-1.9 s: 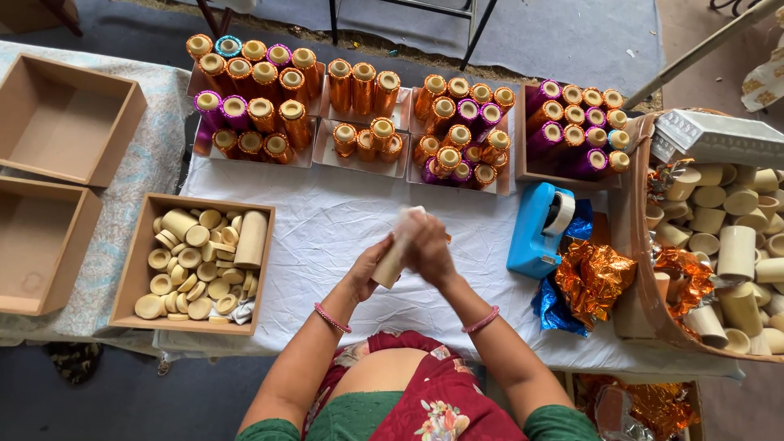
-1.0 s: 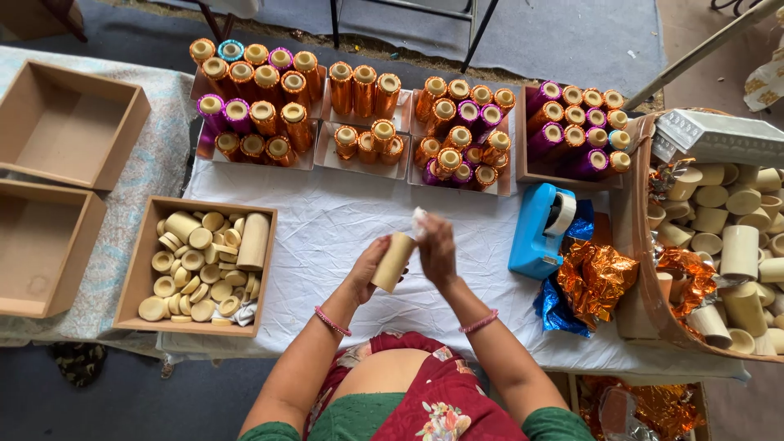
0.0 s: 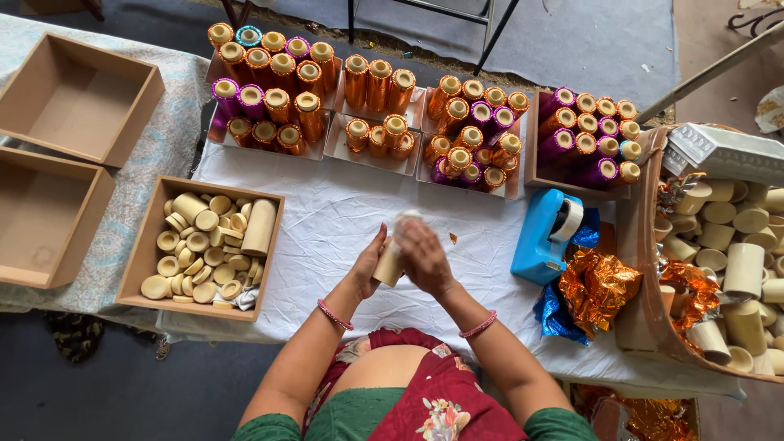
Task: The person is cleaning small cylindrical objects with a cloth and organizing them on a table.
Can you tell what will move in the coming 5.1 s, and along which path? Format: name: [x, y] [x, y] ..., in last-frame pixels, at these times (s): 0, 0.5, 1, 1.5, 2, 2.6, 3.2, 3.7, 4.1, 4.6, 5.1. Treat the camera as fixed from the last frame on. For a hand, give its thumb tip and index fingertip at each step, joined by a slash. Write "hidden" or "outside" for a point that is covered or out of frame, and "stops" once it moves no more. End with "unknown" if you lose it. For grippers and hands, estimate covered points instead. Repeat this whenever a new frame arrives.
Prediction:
beige cylindrical tube: [391, 261] [391, 248] [385, 241] [386, 243] [386, 238] [363, 227] [386, 234] [393, 241] [391, 231] [390, 252] [391, 255]
small white cloth: [405, 228] [403, 230] [392, 234] [398, 234] [413, 242] [386, 268] [411, 263] [416, 263] [410, 252] [406, 235] [402, 244]
left hand: [381, 225]/[405, 240] [407, 260]/[394, 231] [396, 244]/[387, 220] [397, 246]/[393, 224] [395, 232]/[379, 211] [343, 208]/[357, 205] [389, 229]/[375, 219] [385, 223]/[384, 232] [388, 219]/[374, 221] [379, 226]/[383, 242] [378, 226]/[380, 243]
right hand: [396, 253]/[396, 236] [408, 236]/[404, 225] [394, 250]/[394, 236] [391, 258]/[388, 244] [415, 239]/[414, 223] [389, 278]/[382, 265] [414, 239]/[417, 223] [416, 238]/[415, 224] [416, 236]/[416, 225] [411, 255]/[400, 237] [413, 257]/[396, 250]

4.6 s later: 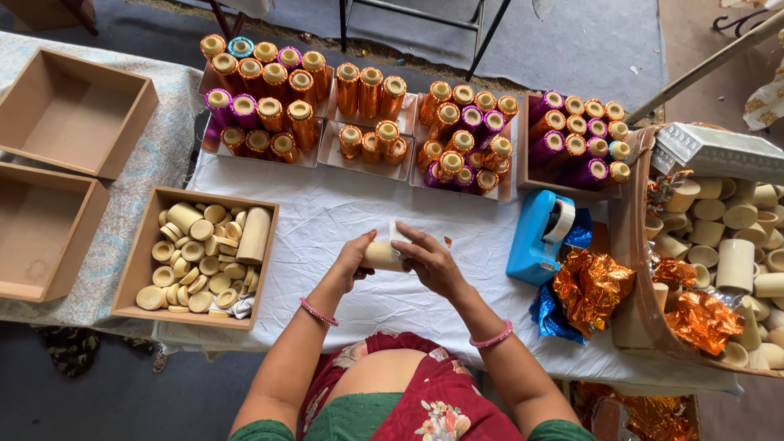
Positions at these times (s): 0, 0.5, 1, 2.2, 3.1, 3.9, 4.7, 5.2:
beige cylindrical tube: [385, 256] [386, 259] [391, 240] [391, 243] [384, 242] [380, 242] [391, 242] [391, 237]
small white cloth: [399, 239] [396, 248] [425, 239] [416, 252] [411, 248] [398, 243] [389, 254] [384, 259]
left hand: [373, 231]/[378, 247] [372, 231]/[375, 247] [385, 228]/[374, 229] [379, 229]/[366, 225] [361, 214]/[365, 222] [390, 249]/[382, 228] [399, 251]/[391, 226] [381, 251]/[390, 226]
right hand: [406, 259]/[394, 241] [408, 261]/[390, 254] [424, 244]/[420, 227] [417, 235]/[406, 237] [405, 242]/[391, 234] [394, 252]/[397, 224] [394, 254]/[387, 236] [388, 256]/[385, 242]

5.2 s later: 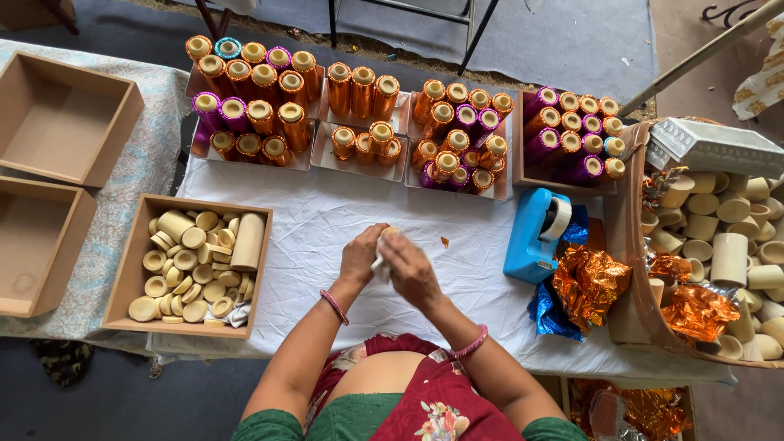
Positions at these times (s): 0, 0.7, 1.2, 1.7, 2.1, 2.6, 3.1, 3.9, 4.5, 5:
small white cloth: [381, 262] [395, 230] [395, 236] [399, 234] [392, 240] [397, 239] [392, 243] [393, 248] [399, 250] [403, 240]
left hand: [378, 253]/[386, 228] [393, 244]/[388, 227] [396, 254]/[389, 229] [395, 252]/[388, 229] [395, 251]/[388, 229] [395, 252]/[390, 228] [393, 245]/[389, 228] [395, 247]/[390, 229] stops
right hand: [385, 259]/[381, 245] [394, 264]/[388, 232] [405, 250]/[393, 239] [408, 245]/[402, 236] [400, 256]/[391, 247] [406, 254]/[397, 245] [401, 258]/[395, 248] [405, 259]/[395, 251] [406, 262]/[399, 258] [411, 246]/[406, 238]

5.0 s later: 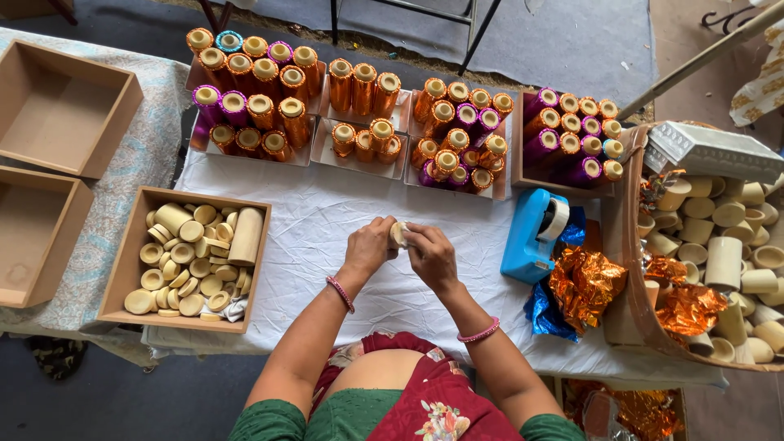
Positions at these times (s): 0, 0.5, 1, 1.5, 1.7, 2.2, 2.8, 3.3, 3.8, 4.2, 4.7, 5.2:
small white cloth: [403, 236] [398, 232] [395, 242] [403, 230] [401, 232] [418, 233] [398, 247] [403, 218] [384, 246] [407, 222] [388, 244] [412, 223]
left hand: [395, 249]/[391, 228] [394, 249]/[390, 227] [393, 245]/[390, 227] [393, 248]/[391, 223] [393, 252]/[389, 226] [390, 251]/[375, 216] [373, 211]/[379, 209] [377, 217]/[394, 217] [374, 211]/[394, 213] [383, 218]/[399, 214] [376, 215]/[402, 222] [385, 221]/[400, 216]
right hand: [411, 242]/[406, 234] [406, 246]/[399, 234] [404, 256]/[395, 247] [410, 250]/[400, 236] [412, 246]/[402, 234] [426, 234]/[419, 218] [392, 257]/[386, 238] [395, 241]/[395, 220] [372, 293]/[364, 268] [392, 255]/[400, 223] [382, 272]/[374, 267] [402, 246]/[395, 234]

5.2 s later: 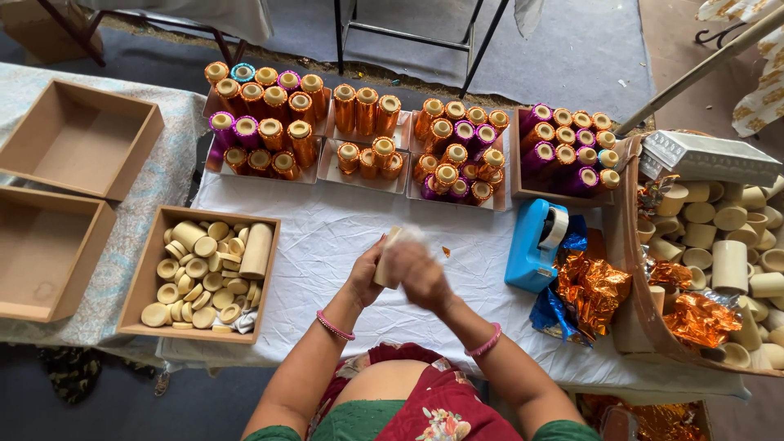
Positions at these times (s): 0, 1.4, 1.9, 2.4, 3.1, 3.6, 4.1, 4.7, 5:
small white cloth: [408, 240] [413, 232] [385, 260] [393, 244] [393, 236] [392, 239] [396, 238] [390, 256] [390, 248]
left hand: [383, 239]/[398, 234] [378, 237]/[394, 236] [375, 237]/[392, 235] [368, 231]/[393, 237] [387, 263]/[386, 236] [383, 259]/[384, 236] [386, 255]/[386, 234] stops
right hand: [399, 262]/[392, 251] [407, 252]/[399, 244] [376, 290]/[366, 286] [391, 265]/[381, 256] [402, 256]/[392, 244] [399, 259]/[391, 247] [403, 258]/[393, 247] [398, 267]/[390, 259] [395, 270]/[387, 261]

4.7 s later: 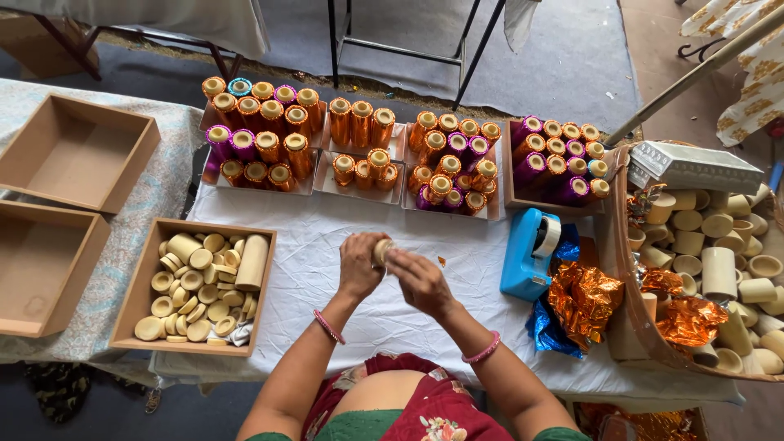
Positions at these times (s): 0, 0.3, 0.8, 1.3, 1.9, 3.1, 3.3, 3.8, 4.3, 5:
right hand: [395, 271]/[388, 262] [393, 273]/[385, 264] [396, 278]/[386, 271] [398, 278]/[388, 269] [397, 281]/[385, 274] [412, 233]/[408, 223] [380, 276]/[377, 262] [384, 276]/[379, 267] [387, 273]/[382, 264] [397, 264]/[394, 252]

